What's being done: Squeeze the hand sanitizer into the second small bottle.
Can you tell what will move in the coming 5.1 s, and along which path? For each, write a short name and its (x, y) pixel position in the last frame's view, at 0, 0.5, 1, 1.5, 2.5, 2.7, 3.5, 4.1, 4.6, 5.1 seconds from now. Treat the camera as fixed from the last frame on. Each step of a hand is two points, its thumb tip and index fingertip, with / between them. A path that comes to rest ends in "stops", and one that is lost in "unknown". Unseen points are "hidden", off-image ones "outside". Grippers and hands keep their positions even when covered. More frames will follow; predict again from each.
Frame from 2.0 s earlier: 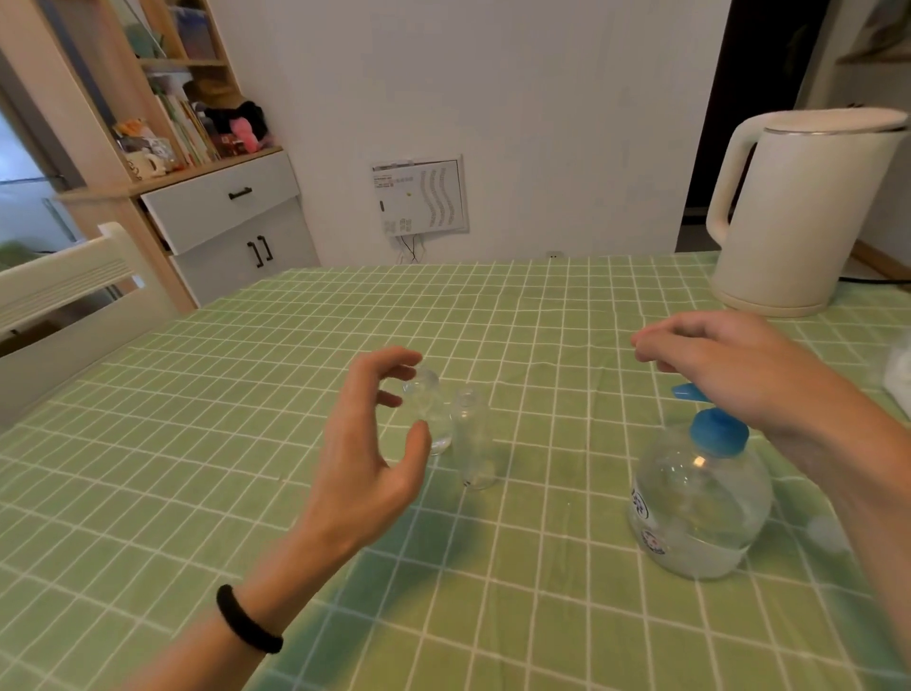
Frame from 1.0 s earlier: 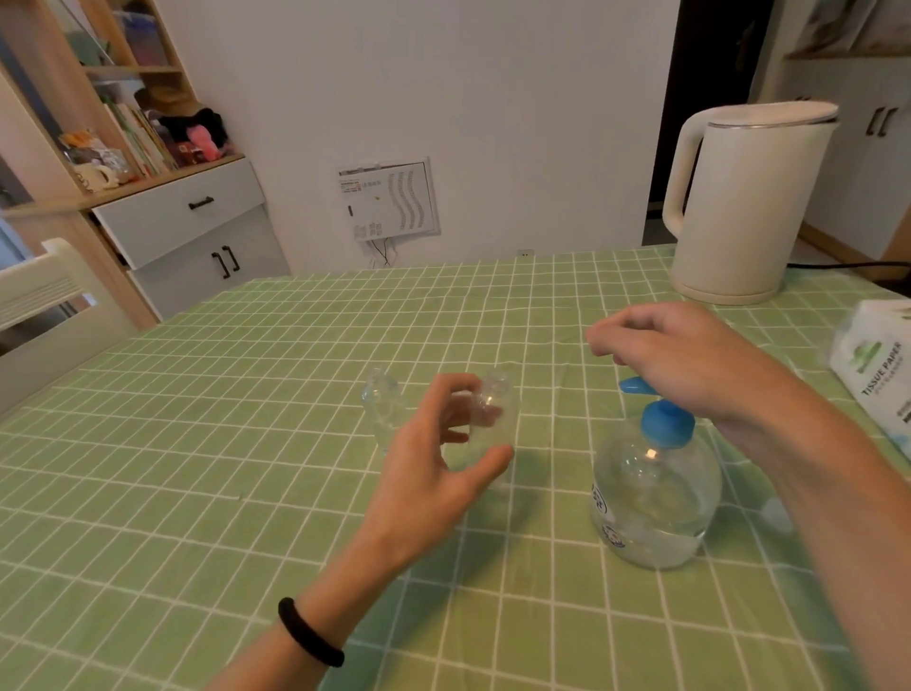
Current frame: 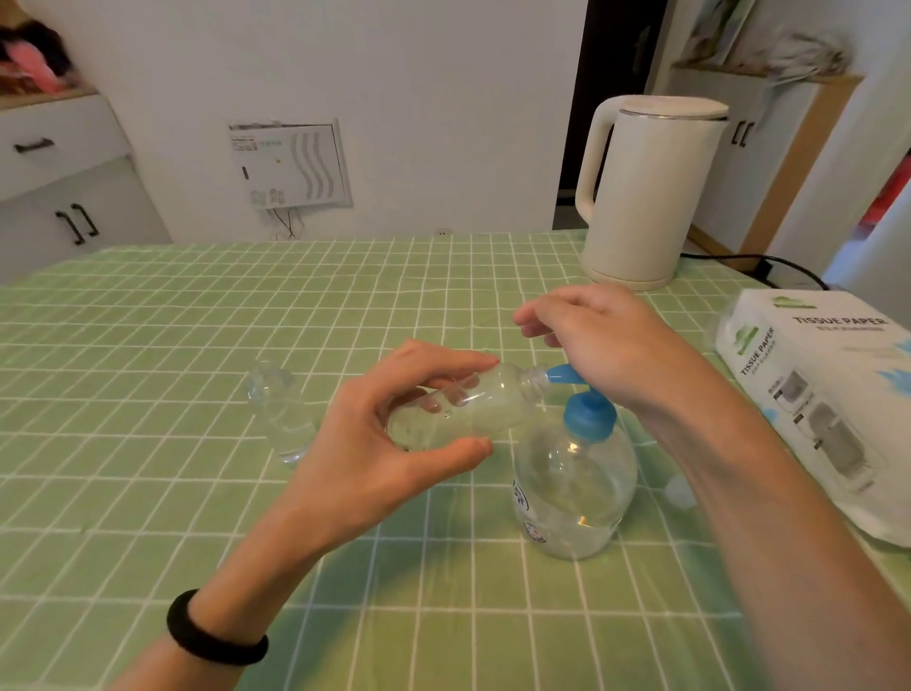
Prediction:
small clear plastic bottle: (464, 407) (463, 415) (464, 416) (466, 416) (474, 426) (481, 426) (475, 423) (472, 424) stops
left hand: (487, 438)/(491, 352) (484, 447)/(488, 366) (483, 449)/(489, 367) (484, 450)/(489, 372) (497, 460)/(490, 383) (500, 459)/(497, 379) (499, 448)/(504, 364) (494, 447)/(498, 372) stops
right hand: (533, 306)/(502, 328) (546, 329)/(528, 344) (539, 342)/(510, 364) (538, 344)/(524, 365) (536, 343)/(523, 366) (542, 330)/(538, 348) (547, 329)/(537, 346) (550, 334)/(542, 351) (546, 331)/(530, 354) (539, 330)/(523, 368)

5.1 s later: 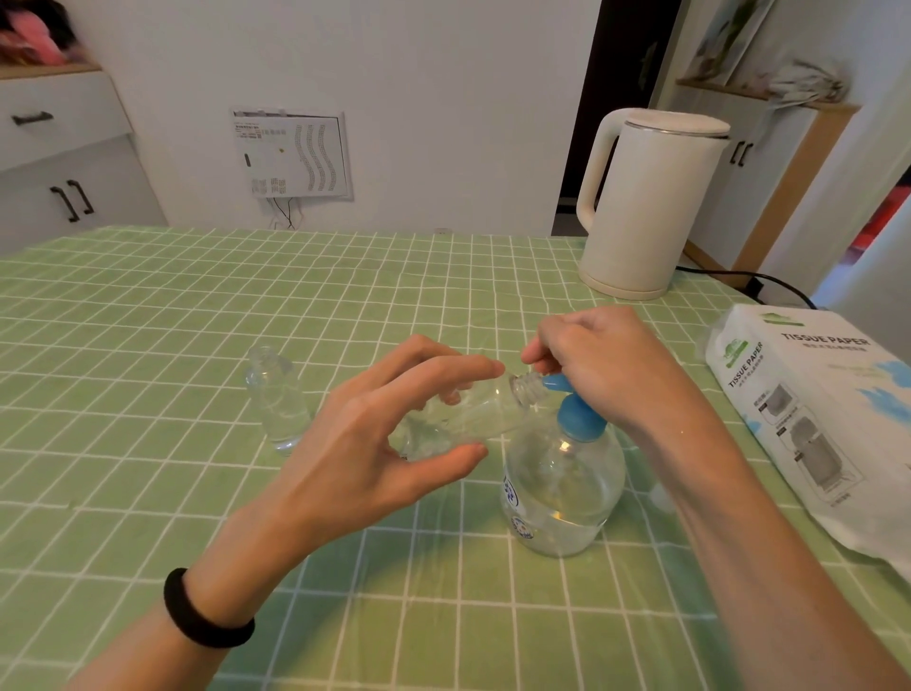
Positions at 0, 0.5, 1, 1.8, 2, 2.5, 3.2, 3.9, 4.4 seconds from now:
right hand: (538, 331)/(520, 367) (548, 328)/(582, 354) (540, 325)/(537, 360) (531, 347)/(503, 378) (534, 332)/(510, 362) (534, 329)/(512, 365) (539, 313)/(518, 347) (566, 341)/(529, 374) (567, 271)/(540, 295)

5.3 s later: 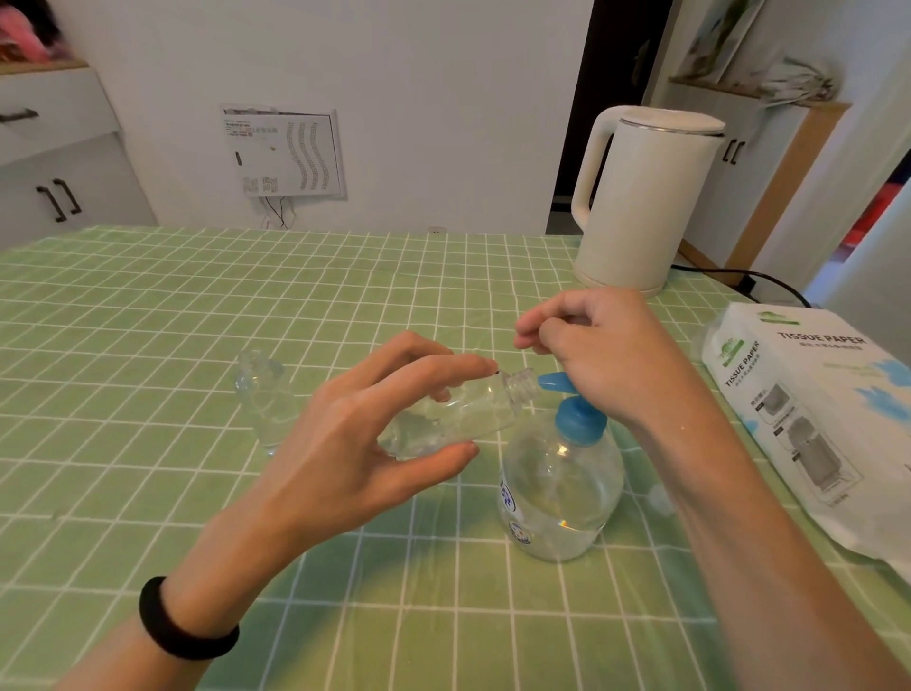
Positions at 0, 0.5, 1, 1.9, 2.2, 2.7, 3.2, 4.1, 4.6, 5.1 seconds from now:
right hand: (550, 325)/(514, 334) (547, 315)/(510, 330) (564, 323)/(517, 340) (555, 333)/(514, 347) (557, 318)/(517, 335) (548, 313)/(517, 357) (540, 328)/(514, 371) (538, 340)/(518, 375) (532, 340)/(511, 371) (531, 337)/(519, 364)

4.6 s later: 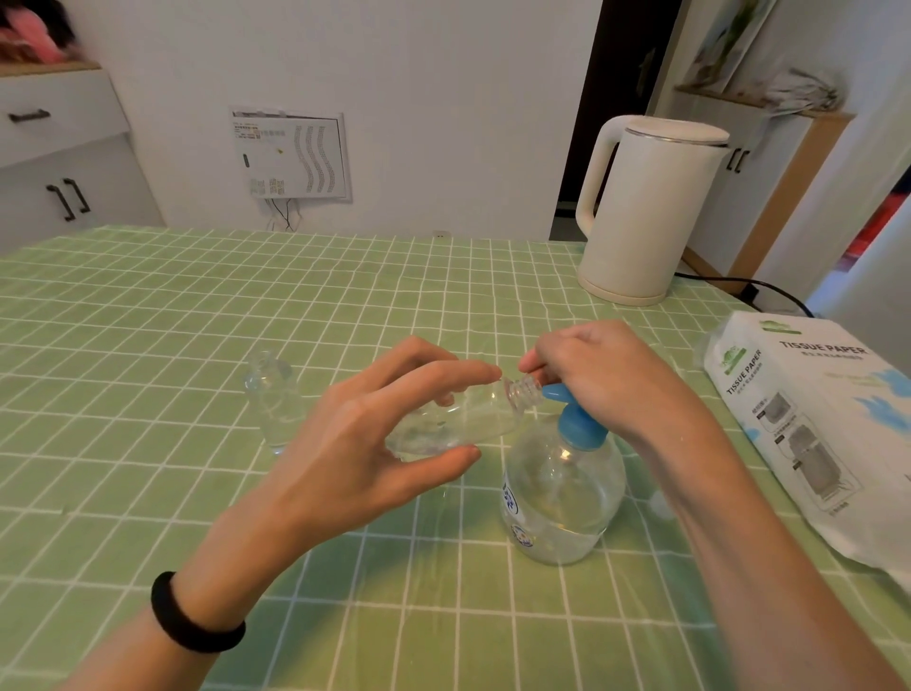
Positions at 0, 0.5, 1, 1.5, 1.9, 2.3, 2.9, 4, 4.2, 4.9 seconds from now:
right hand: (537, 345)/(516, 375) (536, 342)/(523, 369) (542, 345)/(525, 374) (543, 338)/(527, 371) (550, 327)/(541, 358) (550, 330)/(541, 358) (548, 331)/(541, 355) (549, 328)/(543, 354) (544, 336)/(535, 363) (541, 341)/(537, 365)

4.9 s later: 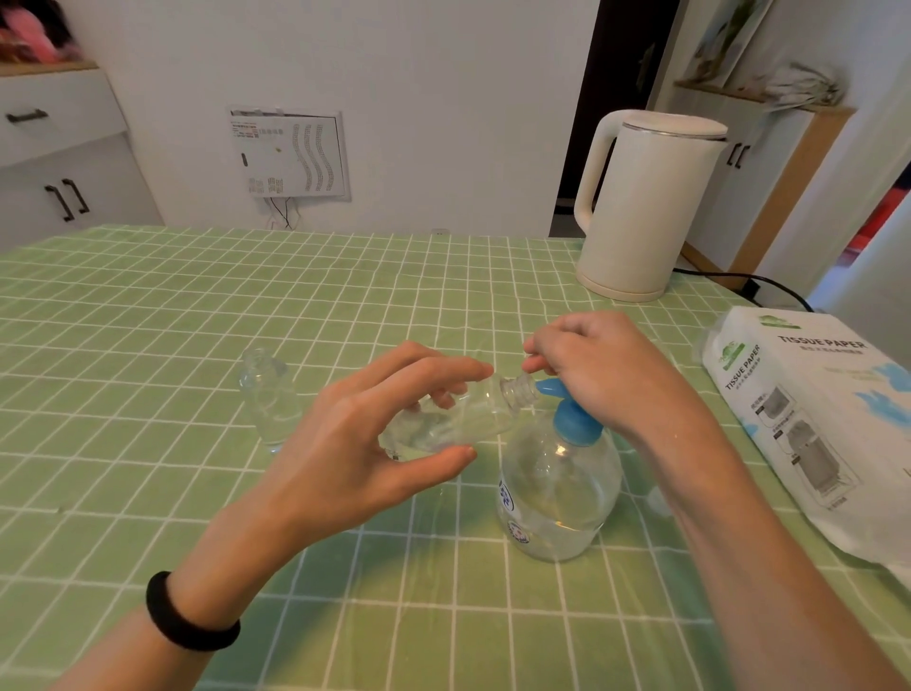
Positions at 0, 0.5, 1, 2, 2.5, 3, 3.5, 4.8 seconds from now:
right hand: (537, 337)/(533, 361) (539, 337)/(535, 359) (541, 333)/(537, 354) (540, 331)/(536, 354) (542, 328)/(541, 353) stops

